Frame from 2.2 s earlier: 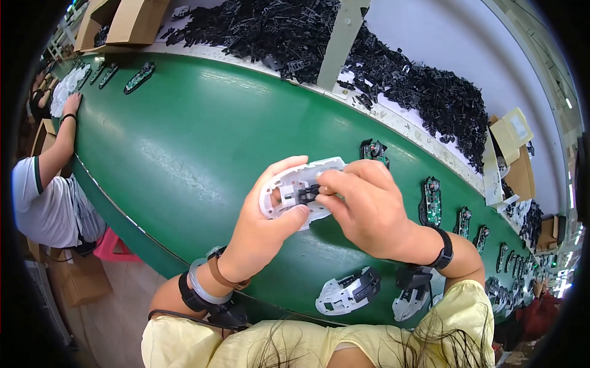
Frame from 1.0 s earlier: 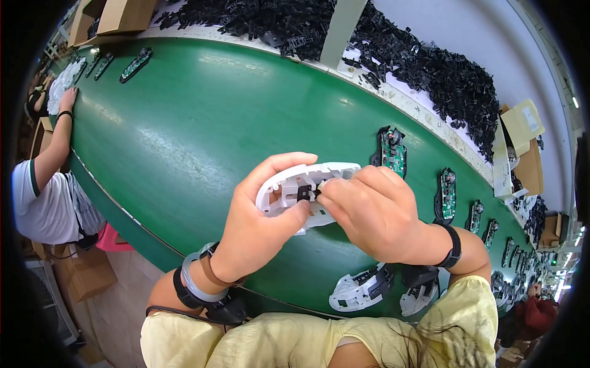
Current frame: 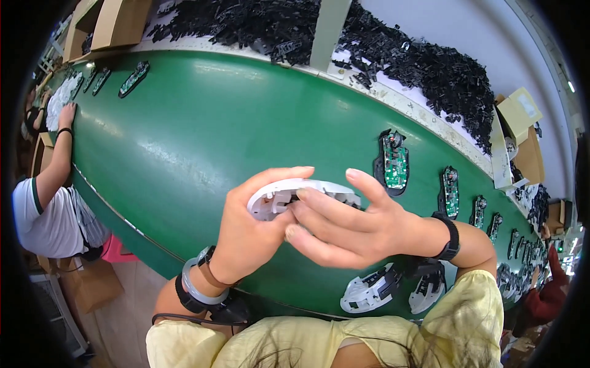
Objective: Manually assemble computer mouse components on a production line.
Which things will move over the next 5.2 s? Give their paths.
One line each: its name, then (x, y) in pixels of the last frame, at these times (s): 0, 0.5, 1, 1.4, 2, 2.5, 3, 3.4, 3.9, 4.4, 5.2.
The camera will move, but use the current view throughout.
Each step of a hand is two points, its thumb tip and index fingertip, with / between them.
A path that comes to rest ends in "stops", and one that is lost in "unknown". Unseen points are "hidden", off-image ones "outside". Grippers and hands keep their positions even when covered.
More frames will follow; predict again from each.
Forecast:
white and black mouse shell: (300, 198) (289, 206) (299, 201) (282, 167) (299, 184) (301, 181) (306, 236) (311, 240) (388, 256) stops
white and black mouse shell: (371, 289) (371, 289) (371, 289) (371, 289) (371, 289) (371, 289) (400, 286) (409, 285) (448, 263) stops
black plastic button insert: (297, 197) (314, 206) (305, 198) hidden hidden hidden hidden hidden hidden hidden hidden
black side button piece: hidden hidden hidden hidden (305, 204) (302, 193) (314, 258) hidden hidden hidden hidden
left hand: (298, 211)/(308, 172) (301, 211)/(309, 176) (290, 205)/(300, 169) (303, 205)/(286, 145) (305, 214)/(295, 153) (304, 209)/(277, 148) (313, 262)/(344, 210) (320, 251)/(341, 194) (254, 211)/(256, 172) (388, 323)/(410, 312) (403, 297)/(418, 281)
right hand: (314, 231)/(300, 230) (306, 230)/(291, 216) (347, 158)/(346, 141) (372, 83)/(364, 75) (325, 204)/(322, 195) (313, 212)/(303, 164) (354, 300)/(366, 280) (360, 319)/(372, 315) (417, 316)/(425, 315) (390, 273)/(397, 277) (392, 274)/(394, 285)

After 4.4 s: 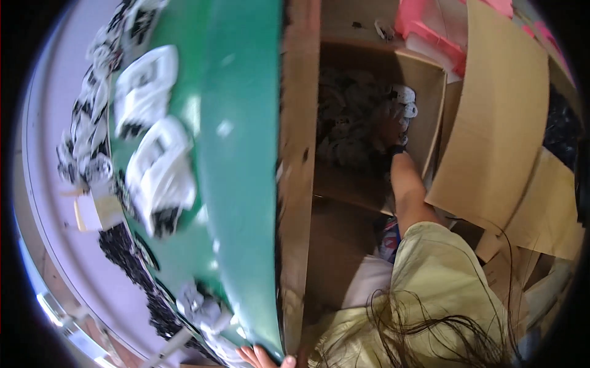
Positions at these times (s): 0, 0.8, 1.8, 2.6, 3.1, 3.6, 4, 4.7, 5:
white and black mouse shell: hidden hidden (416, 100) (202, 361) (252, 348) (238, 352) (247, 346) (256, 342) (237, 348)
white and black mouse shell: hidden hidden hidden (211, 364) (252, 356) (231, 363) (227, 354) stops
white and black mouse shell: hidden hidden (384, 104) outside (246, 364) (228, 363) stops
left hand: (294, 353)/(271, 345) (281, 317)/(259, 302) unknown
right hand: (376, 125)/(382, 107) (380, 114)/(399, 100) (402, 120)/(397, 105) outside/(197, 353) (250, 355)/(265, 344) (210, 315)/(211, 306) (169, 233)/(160, 224) (147, 238)/(145, 235) (185, 330)/(182, 333)

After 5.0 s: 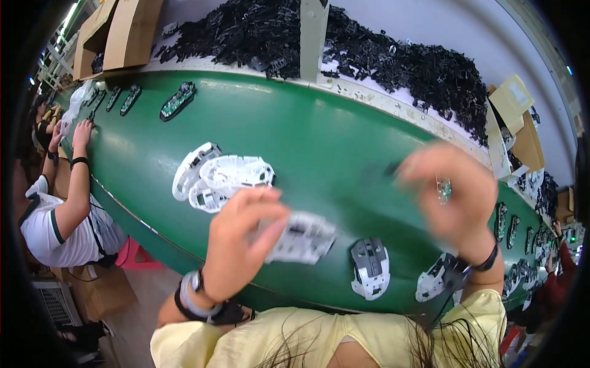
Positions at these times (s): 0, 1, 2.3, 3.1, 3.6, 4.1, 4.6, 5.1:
white and black mouse shell: (300, 238) (318, 203) (312, 213) (324, 184) (331, 198) (338, 210) (278, 171) (325, 202)
black plastic button insert: (392, 169) (318, 203) hidden hidden hidden hidden hidden hidden
black side button piece: hidden hidden hidden (365, 72) (379, 179) (347, 233) stops
left hand: (278, 221)/(281, 210) (319, 211)/(320, 174) (316, 221)/(329, 188) (324, 218)/(309, 167) (328, 223)/(325, 175) (331, 223)/(331, 185) (255, 183)/(260, 158) (323, 223)/(322, 180)
right hand: (415, 170)/(414, 158) (345, 215)/(331, 193) (343, 224)/(333, 206) (377, 76)/(364, 66) (393, 172)/(380, 162) (373, 210)/(356, 193) (380, 287)/(365, 276) (365, 238)/(351, 222)

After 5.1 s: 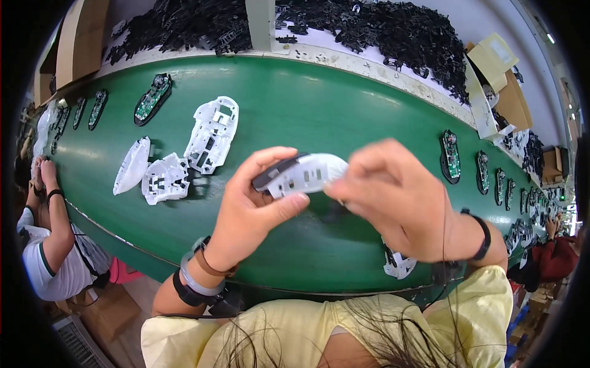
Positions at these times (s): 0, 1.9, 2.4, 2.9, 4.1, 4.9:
white and black mouse shell: (301, 175) (403, 259) stops
white and black mouse shell: (212, 134) (262, 152) (268, 141) (267, 162) (278, 188) (267, 195)
black plastic button insert: hidden (392, 85) (284, 160) (270, 163) (282, 185) hidden
left hand: (304, 200)/(295, 152) (244, 151)/(235, 116) (285, 184)/(268, 136) (274, 190)/(249, 127) (271, 197)/(267, 145) (289, 206)/(294, 165)
right hand: (354, 211)/(334, 194) (400, 92)/(398, 87) (308, 174)/(315, 163) (296, 172)/(299, 161) (311, 193)/(308, 150) (304, 215)/(291, 211)

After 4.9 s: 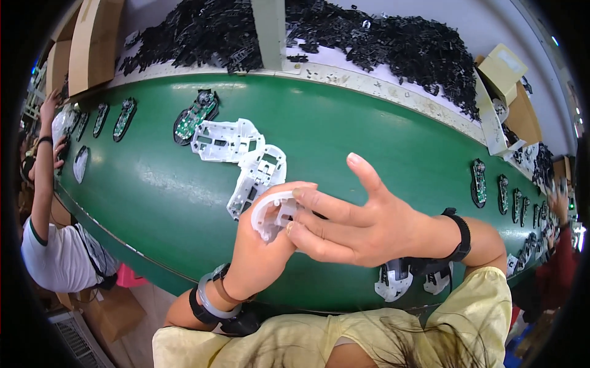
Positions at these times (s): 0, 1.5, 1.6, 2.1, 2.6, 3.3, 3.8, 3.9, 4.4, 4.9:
white and black mouse shell: (281, 214) (298, 219) (294, 217) (291, 213) (297, 219) (368, 280) stops
white and black mouse shell: (257, 179) (257, 179) (257, 179) (257, 179) (257, 179) (257, 179) (257, 179) (298, 203) (288, 208) (279, 210)
white and black mouse shell: (228, 141) (228, 141) (228, 141) (228, 141) (228, 141) (239, 162) (165, 208) stops
black side button piece: hidden (313, 216) (310, 212) (307, 218) (312, 237) hidden hidden hidden hidden hidden
black plastic button insert: hidden hidden hidden hidden hidden (395, 71) (371, 80) (356, 101) (294, 207) (283, 210)
left hand: (301, 225)/(306, 186) (315, 247)/(311, 186) (313, 244)/(311, 185) (308, 237)/(280, 168) (308, 246)/(255, 150) (225, 181)/(234, 151) (264, 175)/(293, 147) (288, 175)/(317, 152) (274, 191)/(269, 167) (287, 220)/(276, 168)
right hand: (315, 233)/(303, 229) (343, 225)/(334, 219) (343, 226)/(332, 219) (325, 225)/(312, 177) (322, 243)/(314, 175) (399, 75)/(402, 69) (374, 80)/(368, 70) (364, 100)/(359, 87) (315, 205)/(314, 198) (307, 215)/(304, 203)

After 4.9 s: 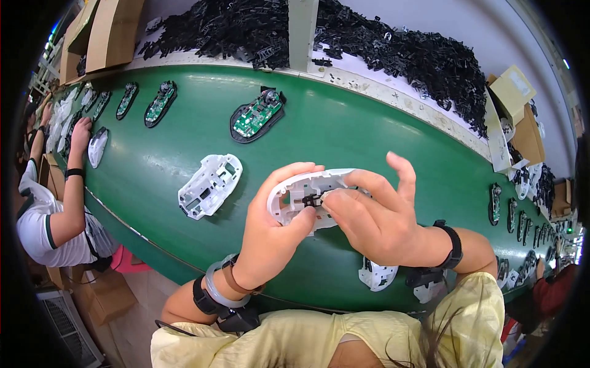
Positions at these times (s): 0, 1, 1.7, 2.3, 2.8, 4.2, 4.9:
white and black mouse shell: (313, 198) (314, 208) (297, 208) (311, 201) (298, 169) (294, 185) (291, 182)
black side button piece: hidden hidden hidden (319, 59) (340, 143) (300, 186) (297, 192)
left hand: (314, 209)/(309, 163) (306, 216)/(309, 176) (307, 221)/(316, 185) (295, 202)/(315, 172) (310, 214)/(297, 157) (307, 213)/(300, 162) (299, 212)/(267, 138)
right hand: (333, 206)/(334, 194) (339, 214)/(334, 180) (318, 238)/(307, 228) (329, 62)/(323, 52) (360, 136)/(339, 122) (315, 186)/(316, 171) (313, 198)/(304, 153)

